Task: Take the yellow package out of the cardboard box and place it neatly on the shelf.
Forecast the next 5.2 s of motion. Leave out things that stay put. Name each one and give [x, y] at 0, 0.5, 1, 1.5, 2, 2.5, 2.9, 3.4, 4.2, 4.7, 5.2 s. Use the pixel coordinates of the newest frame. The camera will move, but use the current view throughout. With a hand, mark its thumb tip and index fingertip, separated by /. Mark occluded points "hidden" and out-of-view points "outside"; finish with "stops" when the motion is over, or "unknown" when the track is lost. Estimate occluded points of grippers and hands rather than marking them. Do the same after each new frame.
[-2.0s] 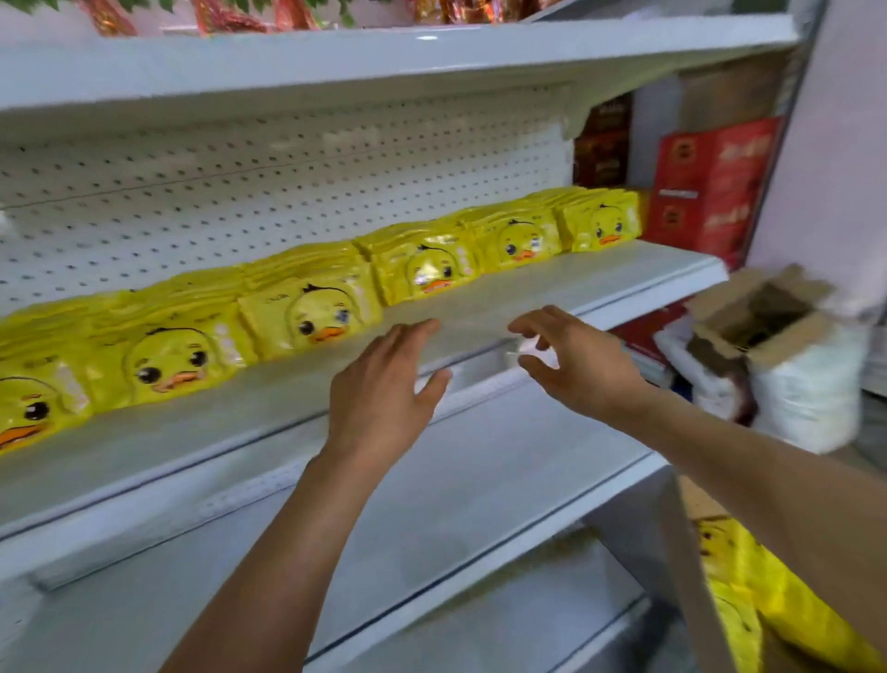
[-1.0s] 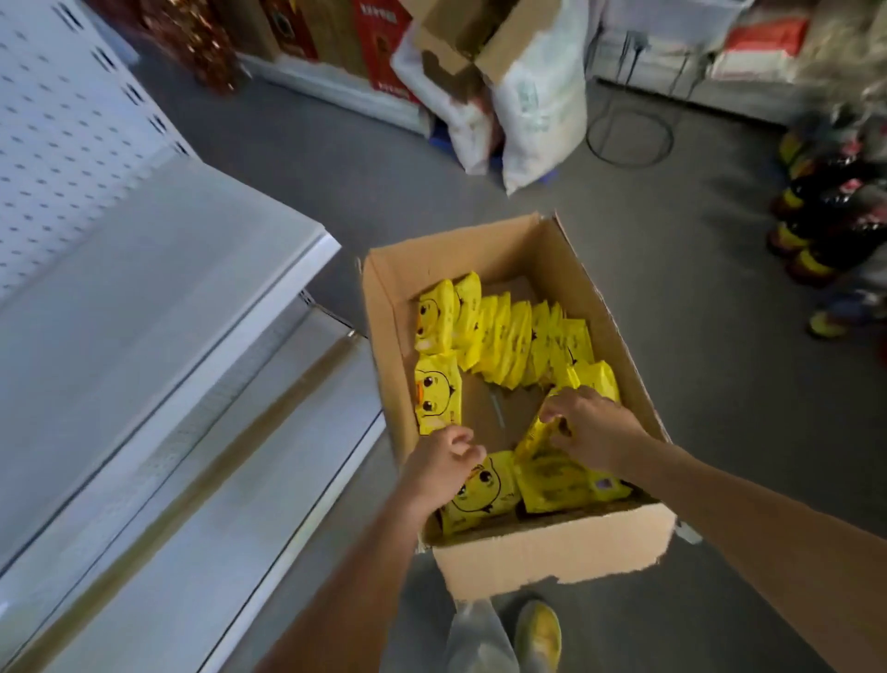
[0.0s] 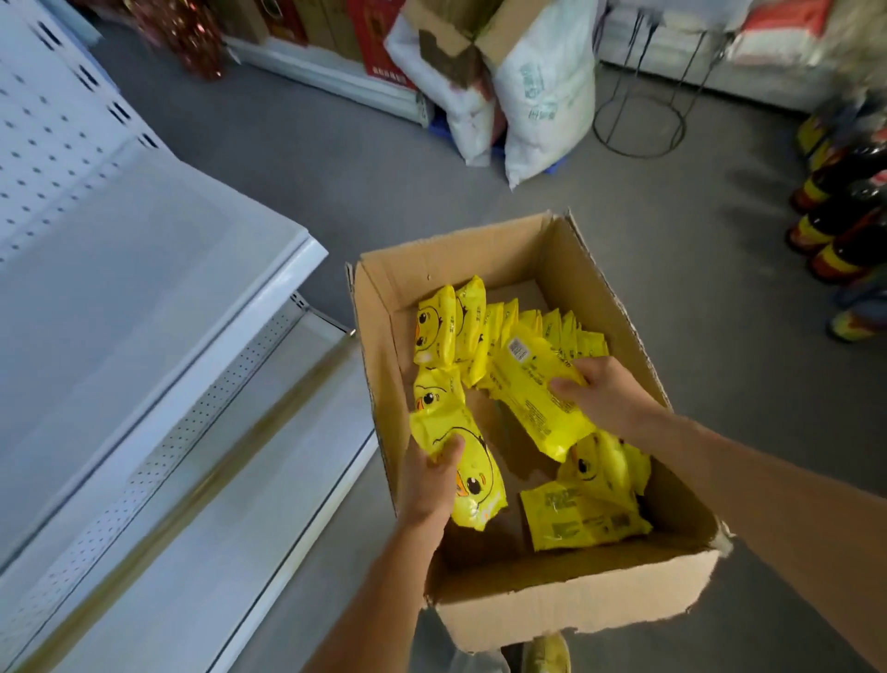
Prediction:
yellow duck wipes package: [462, 465] [404, 441] outside hidden hidden hidden hidden hidden hidden hidden hidden
yellow duck wipes package: [538, 391] [463, 395] [208, 415] hidden hidden hidden hidden hidden hidden hidden hidden
left hand: [470, 427]/[460, 422] [380, 368]/[409, 363] outside/[115, 371] unknown
right hand: [549, 380]/[571, 395] [456, 400]/[456, 376] [360, 132]/[380, 252] unknown

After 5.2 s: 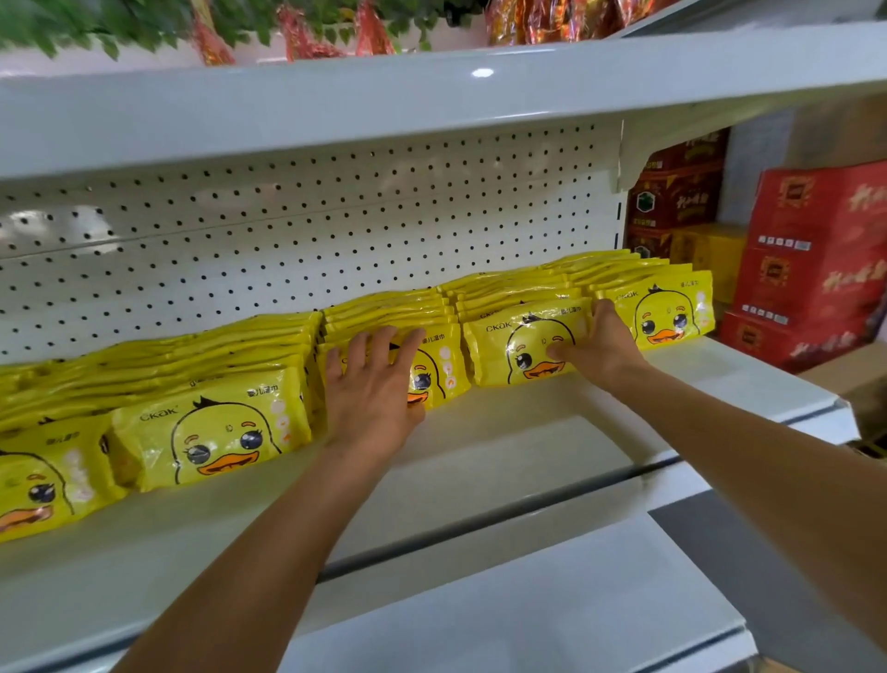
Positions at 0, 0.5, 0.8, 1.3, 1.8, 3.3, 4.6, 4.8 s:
yellow duck wipes package: [529, 344] [597, 342] stops
left hand: [424, 396]/[416, 319] [486, 413]/[474, 350] [801, 609]/[776, 543] outside outside outside outside/[842, 578] [804, 475]/[705, 468]
right hand: [549, 351]/[585, 311] [631, 407]/[645, 354] outside outside outside outside outside outside

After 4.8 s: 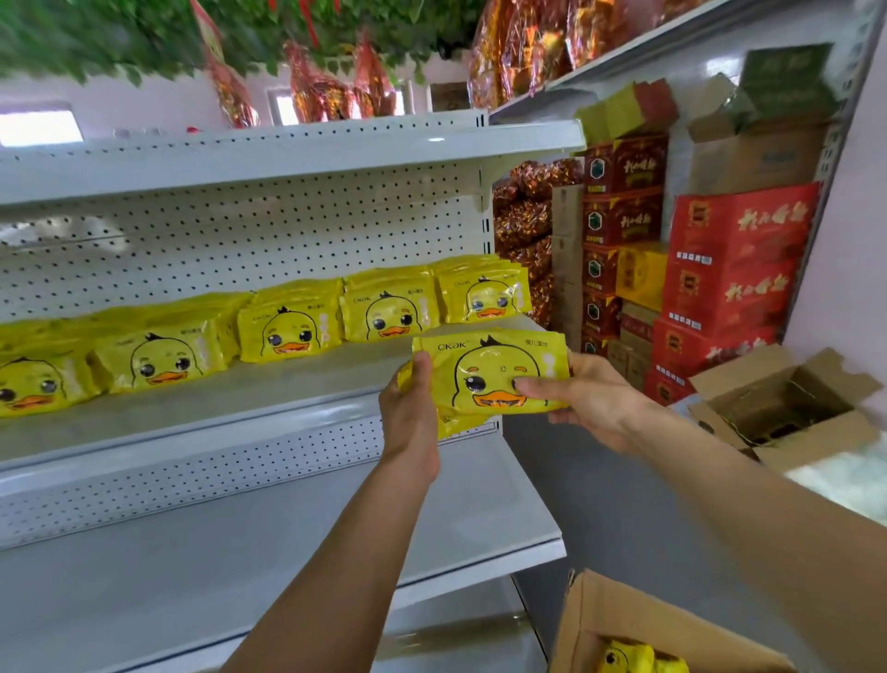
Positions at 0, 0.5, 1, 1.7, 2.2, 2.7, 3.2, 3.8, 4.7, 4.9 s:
yellow duck wipes package: [450, 411] [390, 311] [413, 300] [463, 298] [450, 290] [488, 308] stops
yellow duck wipes package: [492, 372] [494, 305] [490, 294] [495, 265] [495, 265] hidden hidden hidden hidden hidden
left hand: [423, 350]/[410, 361] [346, 294]/[330, 317] [372, 273]/[375, 307] [411, 299]/[421, 276] [413, 284]/[416, 296] [457, 308]/[448, 315] [454, 306]/[450, 309] [501, 361]/[502, 351] outside outside
right hand: [516, 390]/[515, 371] [513, 319]/[518, 303] [495, 307]/[522, 293] [495, 281]/[497, 290] [504, 277]/[489, 285] [529, 289]/[523, 302] [522, 296]/[525, 300] [588, 371]/[581, 357] outside outside

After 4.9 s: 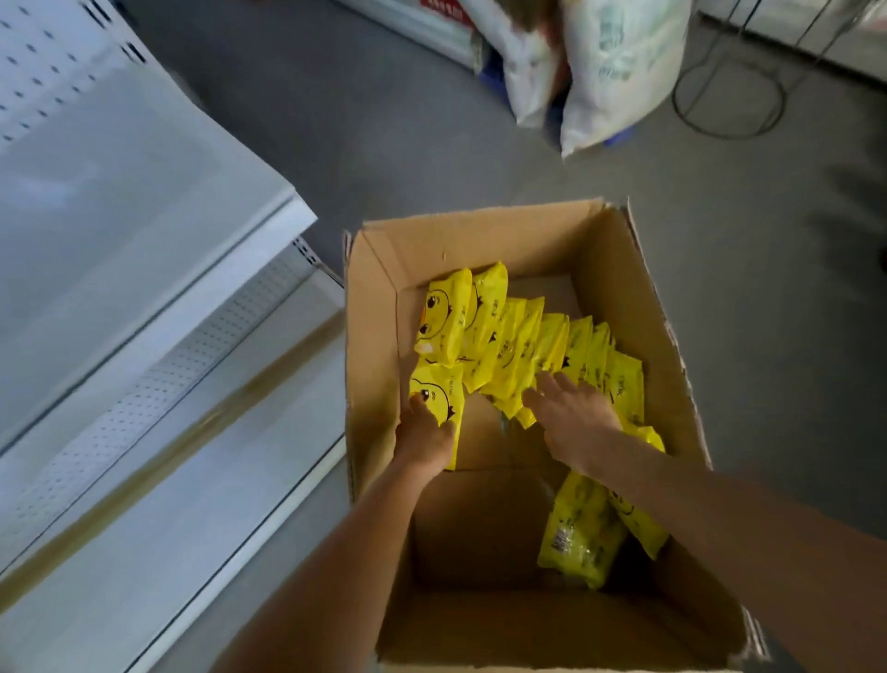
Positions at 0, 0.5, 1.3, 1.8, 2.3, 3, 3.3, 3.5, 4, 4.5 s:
yellow duck wipes package: [438, 407] [460, 430] [276, 363] hidden hidden hidden hidden hidden hidden hidden
yellow duck wipes package: [542, 365] [542, 365] [361, 415] outside hidden hidden hidden hidden hidden hidden
left hand: [449, 419]/[417, 392] [476, 414]/[441, 417] [300, 356]/[316, 354] unknown
right hand: [550, 430]/[523, 387] [564, 433]/[543, 411] [370, 264]/[378, 313] unknown

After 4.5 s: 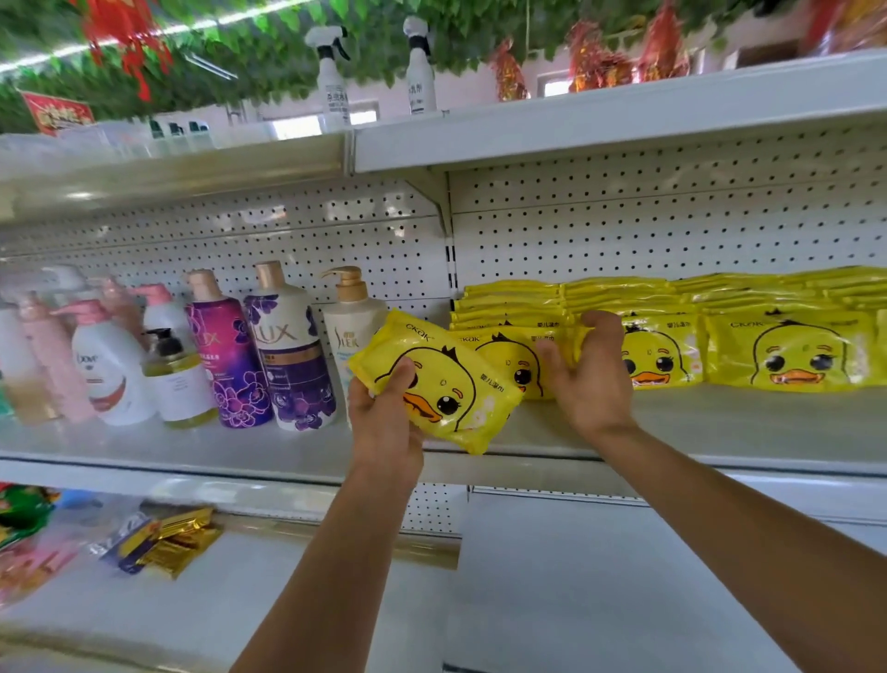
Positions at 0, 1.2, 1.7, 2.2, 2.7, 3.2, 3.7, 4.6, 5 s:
yellow duck wipes package: [437, 380] [651, 364] stops
yellow duck wipes package: [510, 364] [483, 367] stops
left hand: [413, 363]/[394, 348] [602, 387]/[605, 327] [607, 380]/[606, 326] outside unknown
right hand: [536, 339]/[577, 323] [674, 350]/[710, 363] [705, 357]/[739, 330] outside unknown

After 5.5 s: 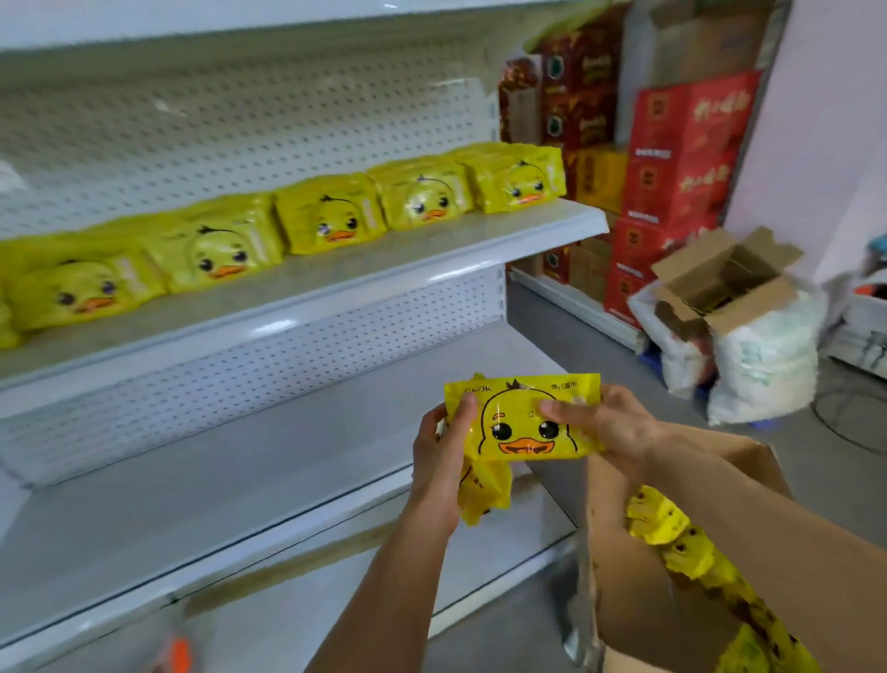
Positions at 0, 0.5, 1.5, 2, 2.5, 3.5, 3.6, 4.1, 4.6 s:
yellow duck wipes package: [482, 482] [207, 449] outside outside [96, 263] [216, 262] [214, 263] stops
yellow duck wipes package: [524, 418] [284, 377] [132, 299] stops
left hand: [472, 393]/[464, 402] [166, 363]/[178, 370] outside outside [36, 262]/[57, 277] [115, 311]/[84, 253] [116, 311]/[85, 252] [114, 289]/[102, 260] [427, 373]/[425, 348]
right hand: [539, 411]/[537, 400] [246, 374]/[272, 368] [93, 298]/[138, 277] outside/[27, 281] [99, 264]/[133, 259] [225, 270]/[263, 235] [227, 268]/[266, 232] [251, 292]/[267, 256] [542, 380]/[543, 352]

